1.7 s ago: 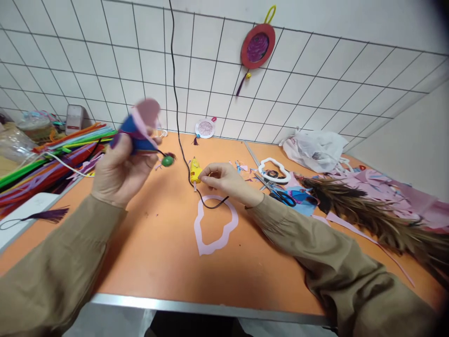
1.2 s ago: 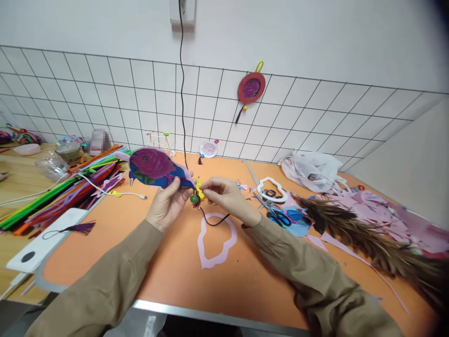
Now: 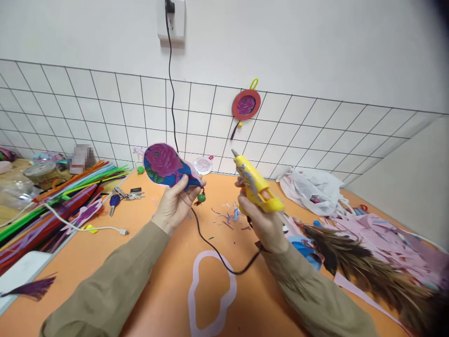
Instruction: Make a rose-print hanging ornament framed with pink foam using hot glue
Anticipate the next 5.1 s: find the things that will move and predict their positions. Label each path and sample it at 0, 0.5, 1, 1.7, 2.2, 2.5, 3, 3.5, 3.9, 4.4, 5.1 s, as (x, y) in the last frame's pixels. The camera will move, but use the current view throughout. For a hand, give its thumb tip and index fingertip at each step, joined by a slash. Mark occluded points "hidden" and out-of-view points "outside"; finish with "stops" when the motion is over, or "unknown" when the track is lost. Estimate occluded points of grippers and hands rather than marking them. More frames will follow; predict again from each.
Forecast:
rose-print ornament with bead and tassel: (168, 166) (175, 169) (177, 169) (177, 171) (176, 172) (177, 174) (175, 175) (175, 176) (178, 178) (173, 174) (175, 176)
yellow hot glue gun: (255, 183) (255, 206) (246, 203) (244, 213) (242, 224) (240, 227) (240, 229) (237, 229) (235, 228) (244, 230) (235, 225)
left hand: (191, 173)/(192, 174) (196, 174)/(197, 176) (198, 175)/(199, 177) (197, 177)/(199, 179) (192, 177)/(196, 178) (193, 178)/(199, 183) (192, 177)/(197, 184) (191, 178)/(196, 183) (193, 181)/(198, 186) (187, 176)/(191, 181) (192, 180)/(196, 181)
right hand: (236, 195)/(232, 186) (233, 214)/(235, 217) (227, 213)/(234, 217) (226, 216)/(239, 222) (228, 218)/(242, 228) (231, 218)/(240, 229) (232, 219)/(242, 231) (230, 218)/(244, 234) (227, 220)/(243, 233) (235, 218)/(245, 233) (230, 215)/(244, 231)

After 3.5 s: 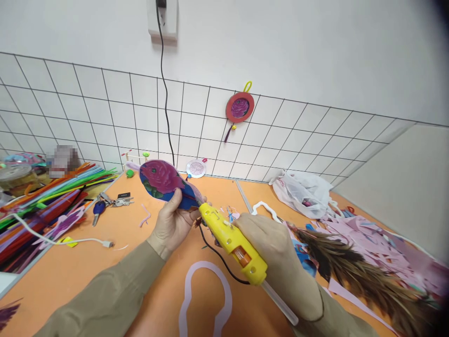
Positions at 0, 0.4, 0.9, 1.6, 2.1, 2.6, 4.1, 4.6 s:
rose-print ornament with bead and tassel: (166, 183) (168, 185) (163, 181) (165, 183) (163, 181) (165, 182) (189, 218) (196, 229)
yellow hot glue gun: (232, 242) (231, 241) (240, 244) (231, 238) (244, 245) (231, 238) hidden hidden
left hand: (183, 185)/(189, 190) (185, 188)/(190, 193) (179, 183)/(183, 189) (184, 187)/(189, 188) (181, 182)/(189, 184) (184, 187)/(193, 189) (205, 240)/(202, 247) (216, 269)/(208, 270)
right hand: (224, 231)/(240, 247) (221, 233)/(238, 247) (230, 231)/(241, 247) (225, 227)/(240, 245) (228, 230)/(241, 245) (227, 226)/(235, 241) (207, 222)/(205, 232) (208, 238)/(216, 248)

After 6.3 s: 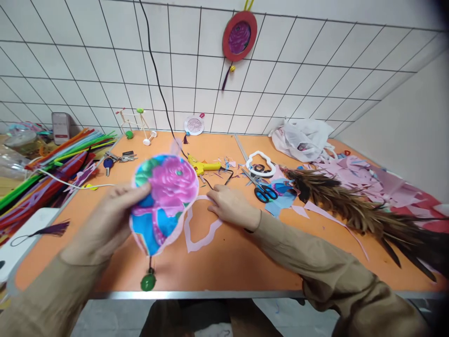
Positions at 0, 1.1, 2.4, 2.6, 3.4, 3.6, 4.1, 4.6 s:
rose-print ornament with bead and tassel: (163, 198) hidden (204, 213) (202, 215) (204, 210) (202, 209) (206, 210) (209, 209)
pink foam frame: (203, 223) (217, 222) (204, 214) (203, 215) (210, 210) (215, 205) (214, 209) (209, 210)
right hand: (211, 204)/(212, 203) (228, 200)/(231, 202) (216, 197)/(214, 191) (214, 196)/(212, 191) (230, 191)/(225, 180) (235, 186)/(228, 178) (231, 187)/(226, 183) (226, 189)/(223, 182)

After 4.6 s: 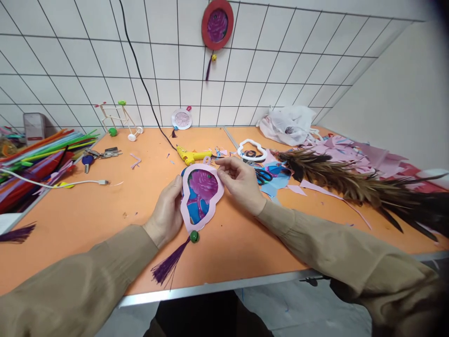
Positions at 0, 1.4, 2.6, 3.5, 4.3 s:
rose-print ornament with bead and tassel: (201, 194) (197, 189) (201, 199) (199, 201) (198, 202)
pink foam frame: (201, 196) (197, 191) (201, 203) (199, 205) (198, 206)
left hand: (182, 173)/(197, 176) (188, 170)/(194, 175) (197, 176)/(198, 190) stops
right hand: (218, 172)/(214, 165) (213, 169)/(217, 181) (212, 175)/(209, 182) (205, 174)/(207, 185) (204, 177)/(206, 186)

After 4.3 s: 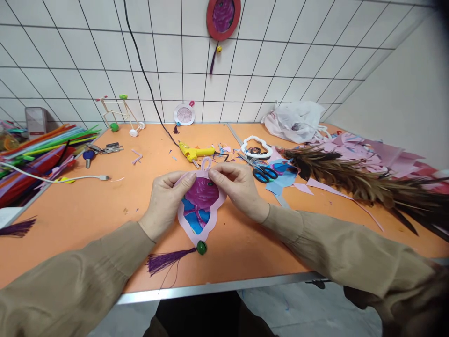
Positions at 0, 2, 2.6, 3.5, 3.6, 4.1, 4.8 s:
rose-print ornament with bead and tassel: (201, 199) hidden (188, 194) (175, 185) stops
pink foam frame: (201, 203) (190, 195) (219, 186) (231, 202) (238, 197) (236, 187) (236, 187)
black-handled scissors: (261, 171) (261, 171) (261, 171) (261, 171) (261, 171) (261, 171) (253, 167)
right hand: (207, 173)/(209, 183) (201, 174)/(206, 176) (223, 168)/(225, 172) (238, 175)/(231, 177) (244, 173)/(237, 174) (258, 160)/(255, 161) (256, 171)/(254, 167)

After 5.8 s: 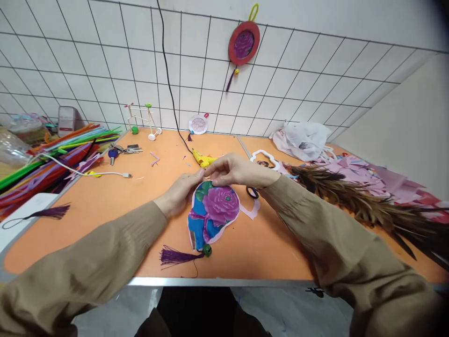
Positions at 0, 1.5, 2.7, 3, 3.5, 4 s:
rose-print ornament with bead and tassel: (213, 212) (194, 175) (209, 224) (210, 224) (210, 224) (213, 219)
left hand: (207, 166)/(209, 187) (182, 160)/(189, 156) (210, 191)/(212, 201) (212, 191)/(211, 203) (214, 192)/(213, 204) (214, 188)/(213, 197)
right hand: (210, 184)/(203, 178) (262, 146)/(260, 140) (272, 170)/(263, 165) (279, 173)/(265, 167) (282, 179)/(270, 174) (253, 188)/(251, 183)

